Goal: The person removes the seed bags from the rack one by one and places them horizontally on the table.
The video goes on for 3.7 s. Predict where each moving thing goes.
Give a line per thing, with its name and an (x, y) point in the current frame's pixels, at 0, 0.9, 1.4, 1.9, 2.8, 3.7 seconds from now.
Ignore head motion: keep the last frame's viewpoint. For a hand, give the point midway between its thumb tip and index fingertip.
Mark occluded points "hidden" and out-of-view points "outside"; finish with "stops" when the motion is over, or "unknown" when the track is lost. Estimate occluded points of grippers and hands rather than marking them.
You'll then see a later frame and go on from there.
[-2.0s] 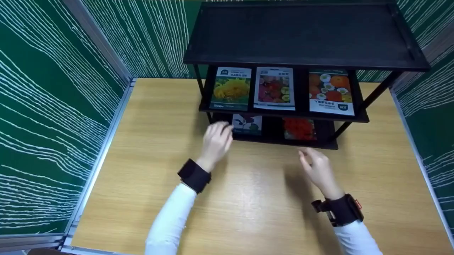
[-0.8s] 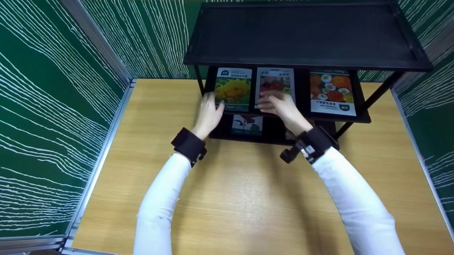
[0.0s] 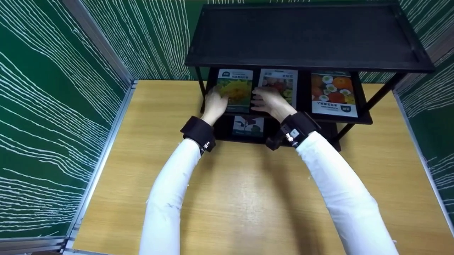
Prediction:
yellow sunflower seed packet: (233, 91) (237, 90) (239, 92) (242, 98) (233, 123) (218, 147)
left hand: (233, 88) (229, 90) (227, 91) (232, 98) (222, 121) (209, 146)
right hand: (264, 89) (264, 93) (270, 95) (272, 104) (263, 130) (248, 155)

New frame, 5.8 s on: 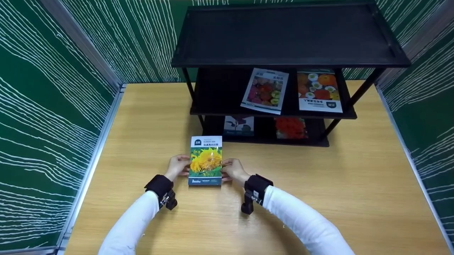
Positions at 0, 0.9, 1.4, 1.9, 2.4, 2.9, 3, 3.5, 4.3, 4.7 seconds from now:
left hand: (201, 159) (198, 162) (198, 162) (199, 163) (198, 159) (207, 151) (211, 149) (228, 136) (245, 109) (251, 96)

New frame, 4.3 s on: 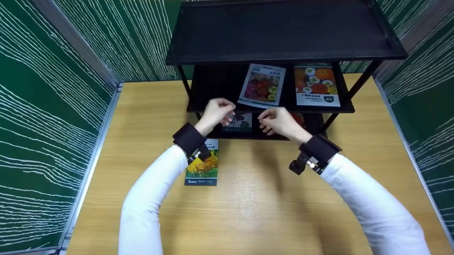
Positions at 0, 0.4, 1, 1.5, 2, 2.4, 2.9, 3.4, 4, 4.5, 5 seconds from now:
white seed packet with pink, red and yellow flowers: (262, 86) (262, 86) (262, 86) (262, 86) (261, 86) (262, 86) (262, 86) (262, 87) (261, 96) (257, 106) (254, 115)
left hand: (243, 106) (248, 93) (248, 84) (247, 84) (249, 87) (249, 89) (251, 91) (252, 94) (248, 104) (245, 115) (241, 125)
right hand: (269, 119) (281, 103) (293, 89) (297, 86) (300, 85) (296, 89) (300, 87) (294, 91) (293, 101) (289, 110) (286, 118)

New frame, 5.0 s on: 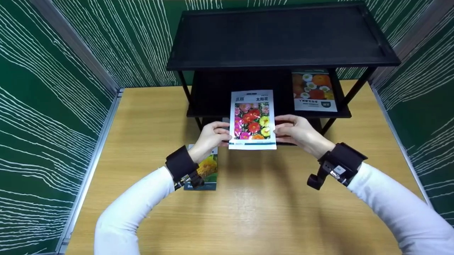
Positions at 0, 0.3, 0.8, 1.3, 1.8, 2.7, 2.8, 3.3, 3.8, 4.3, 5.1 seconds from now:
white seed packet with pink, red and yellow flowers: (253, 120) (249, 125) (245, 141) (243, 151) (241, 156) (238, 162) (238, 163) (236, 164) (234, 166) stops
left hand: (240, 129) (237, 136) (234, 152) (232, 162) (231, 165) (230, 170) (230, 171) (230, 172) (228, 173) (226, 173) (224, 172)
right hand: (284, 123) (282, 129) (277, 145) (272, 155) (270, 160) (266, 166) (265, 167) (263, 168) (261, 169) stops

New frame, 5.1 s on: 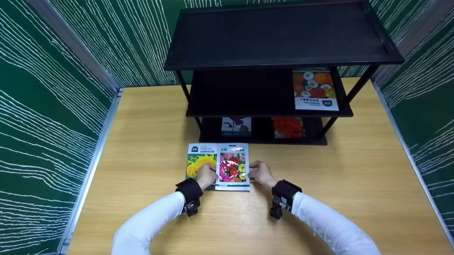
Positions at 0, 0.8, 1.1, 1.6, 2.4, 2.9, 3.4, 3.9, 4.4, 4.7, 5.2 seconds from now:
left hand: (225, 172) (227, 171) (231, 166) (244, 154) (270, 128) (284, 111) (295, 100) (301, 95) stops
right hand: (258, 170) (262, 169) (266, 164) (276, 155) (306, 120) (327, 105) (342, 99) (347, 96) stops

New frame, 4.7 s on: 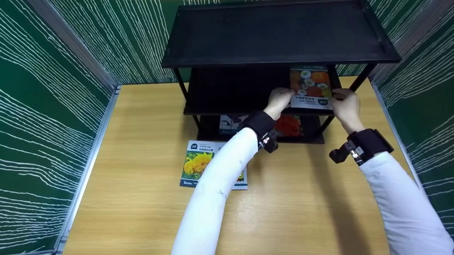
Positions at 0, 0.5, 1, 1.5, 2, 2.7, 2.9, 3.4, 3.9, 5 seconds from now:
orange and white poppy seed packet: (311, 86) (311, 87) (311, 89) (310, 92) (308, 94) (304, 101) (302, 104) (299, 113) (293, 122) (283, 143)
left hand: (303, 93) (302, 92) (301, 95) (302, 98) (300, 101) (293, 110) (291, 114) (288, 124) (282, 135) (272, 157)
right hand: (343, 93) (344, 94) (343, 97) (340, 101) (338, 103) (335, 111) (334, 114) (331, 122) (324, 131) (313, 154)

